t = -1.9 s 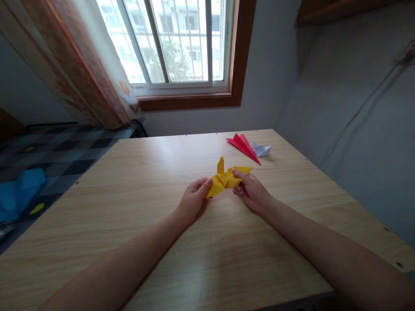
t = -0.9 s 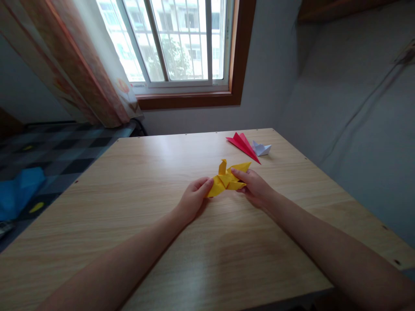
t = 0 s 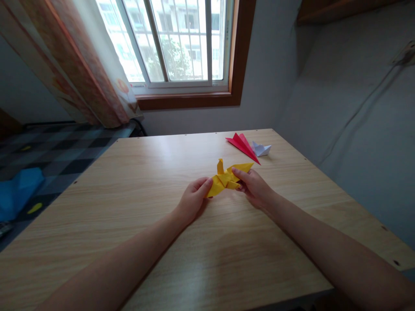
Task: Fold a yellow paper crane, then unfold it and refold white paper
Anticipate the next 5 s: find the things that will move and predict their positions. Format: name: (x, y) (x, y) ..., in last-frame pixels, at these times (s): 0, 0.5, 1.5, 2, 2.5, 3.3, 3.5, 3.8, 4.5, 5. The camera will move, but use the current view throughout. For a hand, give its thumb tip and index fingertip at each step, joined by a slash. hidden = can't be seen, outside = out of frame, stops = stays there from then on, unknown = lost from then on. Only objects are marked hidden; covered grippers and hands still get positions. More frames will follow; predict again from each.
yellow paper crane: (226, 180) (225, 180) (232, 164) (246, 157) stops
left hand: (216, 180)/(219, 187) (216, 179)/(220, 186) (207, 173)/(206, 180) (206, 172)/(205, 181) (211, 181)/(213, 175) (214, 192)/(208, 178) stops
right hand: (231, 169)/(231, 175) (231, 170)/(232, 176) (247, 154)/(248, 161) (259, 154)/(258, 156) (246, 162)/(244, 151) (218, 195)/(219, 177) unknown

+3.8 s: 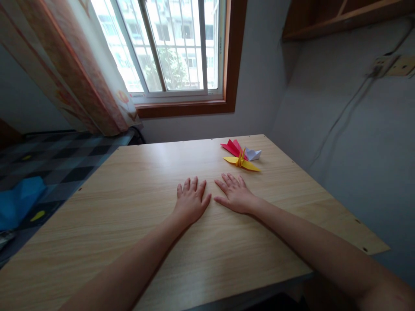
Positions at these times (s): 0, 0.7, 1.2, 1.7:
right hand: (214, 198)/(216, 181) (218, 194)/(217, 183) (225, 186)/(224, 183) (245, 173)/(246, 166)

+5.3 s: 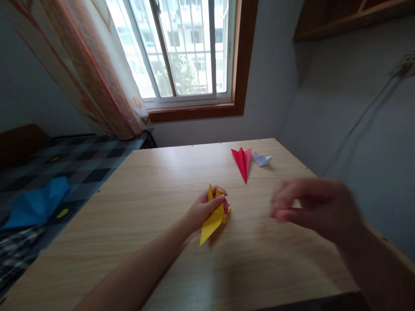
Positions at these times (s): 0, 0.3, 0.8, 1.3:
yellow paper crane: (215, 217) (216, 225) (220, 229) (220, 228)
left hand: (225, 198)/(224, 196) (228, 202)/(232, 194) (234, 210)/(239, 206) (234, 215)/(236, 193)
right hand: (259, 199)/(256, 189) (235, 197)/(230, 194) (234, 206)/(228, 201) (241, 202)/(237, 205)

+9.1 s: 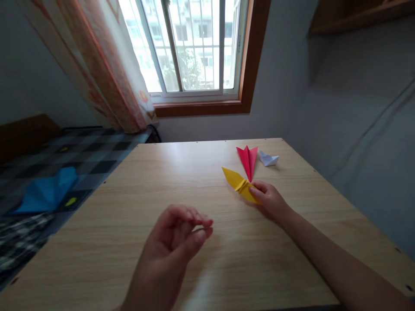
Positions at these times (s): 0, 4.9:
yellow paper crane: (241, 186) (231, 193)
right hand: (248, 189)/(245, 194) (244, 197)/(237, 191)

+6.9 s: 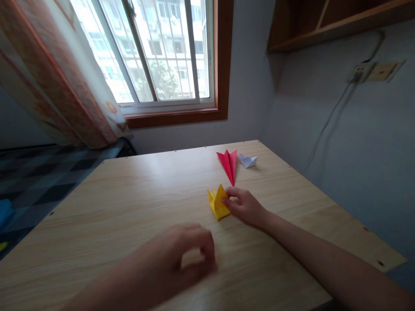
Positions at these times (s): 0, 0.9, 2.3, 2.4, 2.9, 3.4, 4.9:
yellow paper crane: (219, 203) (214, 206) (215, 208) (215, 207) (213, 207) (215, 209) (213, 215)
left hand: (206, 261)/(207, 265) (216, 226)/(215, 214) (214, 218)/(210, 199) (212, 215)/(211, 202) (205, 213)/(208, 216) (209, 214)/(206, 217) (205, 202)/(210, 205)
right hand: (225, 200)/(224, 203) (224, 208)/(219, 209) (222, 207)/(221, 210) (221, 208)/(221, 210) (222, 208)/(212, 201) stops

